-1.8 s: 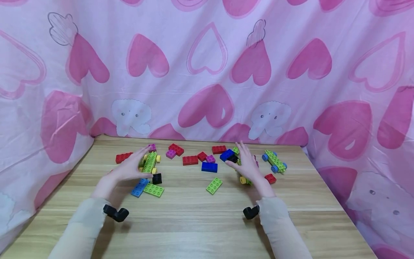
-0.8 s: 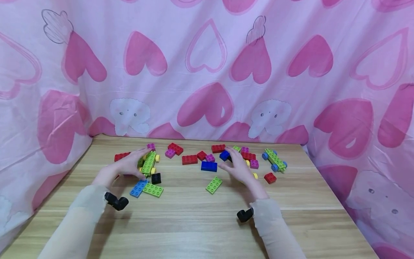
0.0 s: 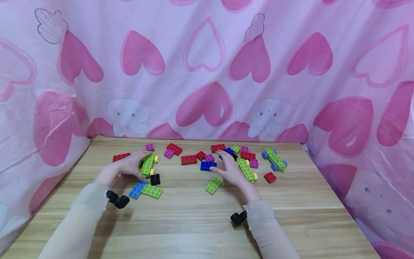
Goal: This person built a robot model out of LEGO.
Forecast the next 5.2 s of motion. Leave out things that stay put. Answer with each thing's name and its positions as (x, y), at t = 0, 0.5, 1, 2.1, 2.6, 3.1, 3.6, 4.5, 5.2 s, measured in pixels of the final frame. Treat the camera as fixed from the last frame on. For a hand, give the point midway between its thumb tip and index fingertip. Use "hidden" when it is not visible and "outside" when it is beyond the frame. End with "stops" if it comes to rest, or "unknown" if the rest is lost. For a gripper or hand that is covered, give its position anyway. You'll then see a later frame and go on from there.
lime green car base with yellow wheels: (148, 164) (148, 164) (148, 162) (167, 163) (176, 176) (179, 185) (182, 197) (183, 202) (182, 205)
left hand: (149, 166) (150, 166) (150, 163) (169, 164) (179, 177) (182, 186) (184, 198) (185, 205) (183, 202)

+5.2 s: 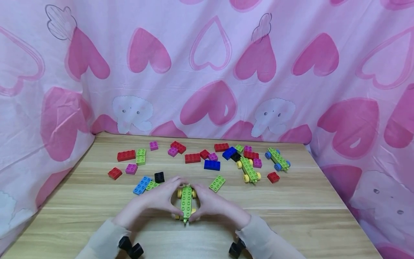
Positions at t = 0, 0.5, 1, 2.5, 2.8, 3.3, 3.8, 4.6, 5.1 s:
right hand: (188, 203) (188, 206) (188, 206) (219, 154) (218, 152) (215, 152) (214, 156) (215, 156) (216, 153)

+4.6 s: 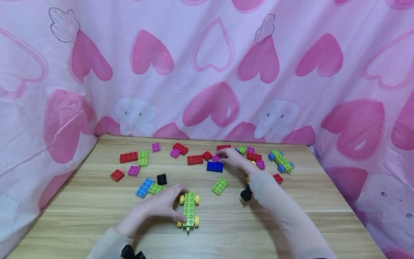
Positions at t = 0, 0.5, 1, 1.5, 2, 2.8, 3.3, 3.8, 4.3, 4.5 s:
magenta 2x2 brick: (217, 158) (218, 156) (216, 151) (207, 159) (195, 178) (189, 200) stops
right hand: (218, 157) (219, 154) (218, 151) (209, 160) (195, 180) (189, 202) stops

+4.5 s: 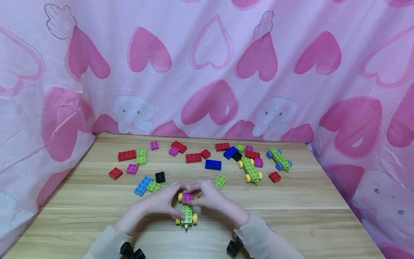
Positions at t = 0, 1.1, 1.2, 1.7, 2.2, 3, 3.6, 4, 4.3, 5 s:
lime green 2x4 flat plate: (156, 187) (156, 187) (156, 187) (156, 187) (156, 187) (156, 187) (159, 189) (161, 191) (164, 193) (167, 193)
left hand: (187, 205) (187, 205) (187, 205) (187, 204) (181, 194) (165, 194) (163, 193) (164, 195) (168, 196) (172, 197)

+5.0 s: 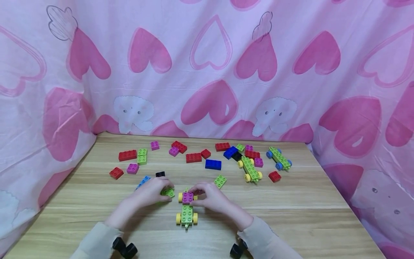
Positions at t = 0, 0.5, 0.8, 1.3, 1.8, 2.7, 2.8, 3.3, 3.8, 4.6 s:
lime green 2x4 flat plate: (167, 193) (165, 196) (164, 196) (164, 197) (165, 196) (170, 190) (171, 189) (178, 188) (183, 190) (186, 195)
left hand: (172, 196) (167, 194) (165, 199) (165, 199) (164, 197) (171, 192) (172, 191) (180, 189) (186, 193) (189, 198)

